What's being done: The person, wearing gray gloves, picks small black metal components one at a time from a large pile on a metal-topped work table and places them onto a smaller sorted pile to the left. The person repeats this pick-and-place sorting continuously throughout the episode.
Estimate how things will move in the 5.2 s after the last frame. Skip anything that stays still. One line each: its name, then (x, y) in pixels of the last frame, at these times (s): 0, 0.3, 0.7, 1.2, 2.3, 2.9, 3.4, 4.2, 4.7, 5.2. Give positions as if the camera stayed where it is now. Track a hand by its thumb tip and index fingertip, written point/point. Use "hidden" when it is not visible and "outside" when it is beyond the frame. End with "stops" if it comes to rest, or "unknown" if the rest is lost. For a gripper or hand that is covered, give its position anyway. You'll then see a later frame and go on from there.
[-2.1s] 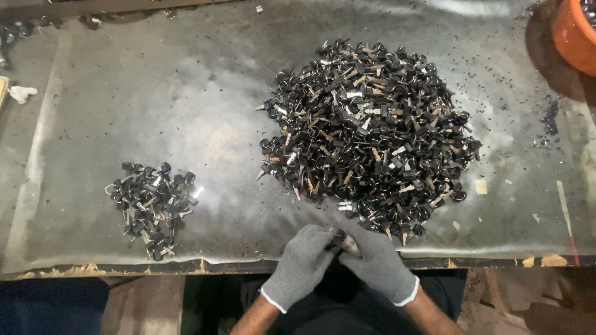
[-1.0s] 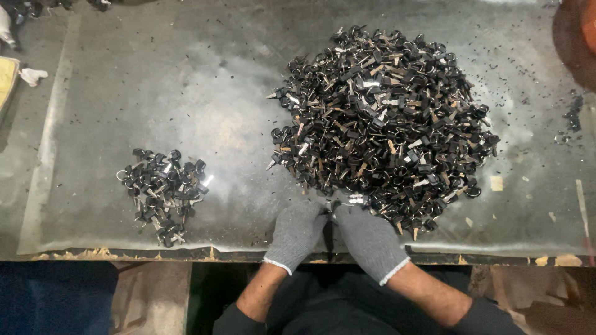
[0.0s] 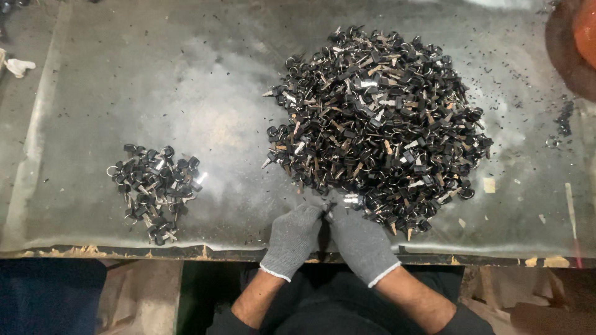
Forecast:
black-headed keys on a ring: (327, 207) (326, 205) (324, 208) (326, 203) (332, 221) (326, 217) (331, 207) (326, 206) (325, 212) (320, 204)
small metal hand tool: hidden hidden hidden (333, 211) (339, 227) (329, 240) (334, 222) (333, 211) (329, 215) (325, 219)
left hand: (317, 223)/(321, 211) (319, 222)/(319, 212) (314, 224)/(315, 196) (318, 225)/(313, 206) (320, 231)/(316, 229) (319, 220)/(313, 209) (318, 220)/(316, 209) (315, 224)/(319, 214) (318, 220)/(321, 211) (313, 223)/(315, 207)
right hand: (335, 222)/(343, 211) (335, 222)/(335, 199) (326, 227)/(331, 202) (334, 223)/(341, 190) (342, 235)/(349, 215) (331, 249)/(337, 238) (333, 234)/(339, 211) (338, 227)/(340, 196) (341, 223)/(338, 196) (327, 232)/(330, 205)

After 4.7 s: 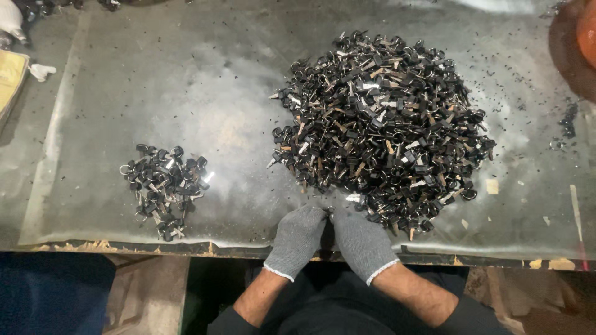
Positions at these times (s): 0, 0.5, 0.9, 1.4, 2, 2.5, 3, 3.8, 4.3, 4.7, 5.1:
black-headed keys on a ring: (328, 211) (323, 203) (330, 219) (210, 176) stops
black-headed keys on a ring: hidden hidden hidden hidden (320, 195) (322, 202) (325, 199) (327, 203) (324, 207) (329, 208) (330, 209)
small metal hand tool: (333, 215) (329, 219) (335, 229) (343, 221) (345, 220) (347, 215) (332, 216) (337, 216) (340, 216) hidden hidden
left hand: (322, 221)/(324, 212) (317, 224)/(319, 207) (322, 227)/(317, 228) (313, 202)/(303, 196) (317, 208)/(313, 188) (323, 217)/(324, 208) (318, 219)/(317, 211) (317, 217)/(318, 212) (319, 222)/(320, 209) (319, 224)/(321, 216) (320, 224)/(321, 217)
right hand: (345, 224)/(342, 197) (330, 232)/(333, 206) (344, 237)/(343, 226) (337, 230)/(342, 217) (338, 228)/(346, 212) (348, 232)/(354, 219) (336, 225)/(342, 194) (349, 224)/(338, 195) (339, 221)/(345, 213) (344, 227)/(344, 203) (337, 219)/(341, 211)

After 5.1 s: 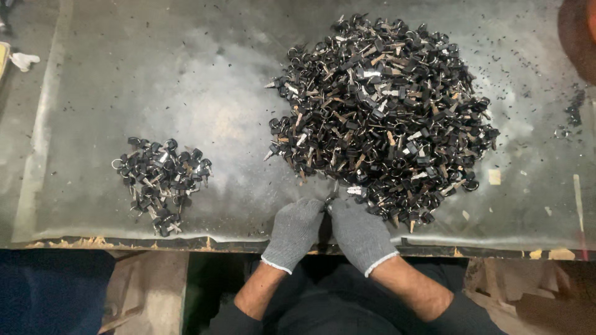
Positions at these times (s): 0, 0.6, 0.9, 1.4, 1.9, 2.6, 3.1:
small metal hand tool: hidden hidden (340, 195) (337, 202) (334, 209) (346, 214) (335, 206)
left hand: (319, 215)/(320, 208) (316, 216)/(322, 196) (320, 218)/(316, 196) (318, 221)/(316, 220) (324, 221)/(312, 225) (319, 208)/(313, 189) (315, 219)/(316, 203)
right hand: (336, 210)/(340, 202) (335, 221)/(340, 194) (331, 201)/(338, 192) (342, 222)/(344, 213) (336, 220)/(345, 209) (342, 224)/(355, 214) (338, 217)/(340, 183)

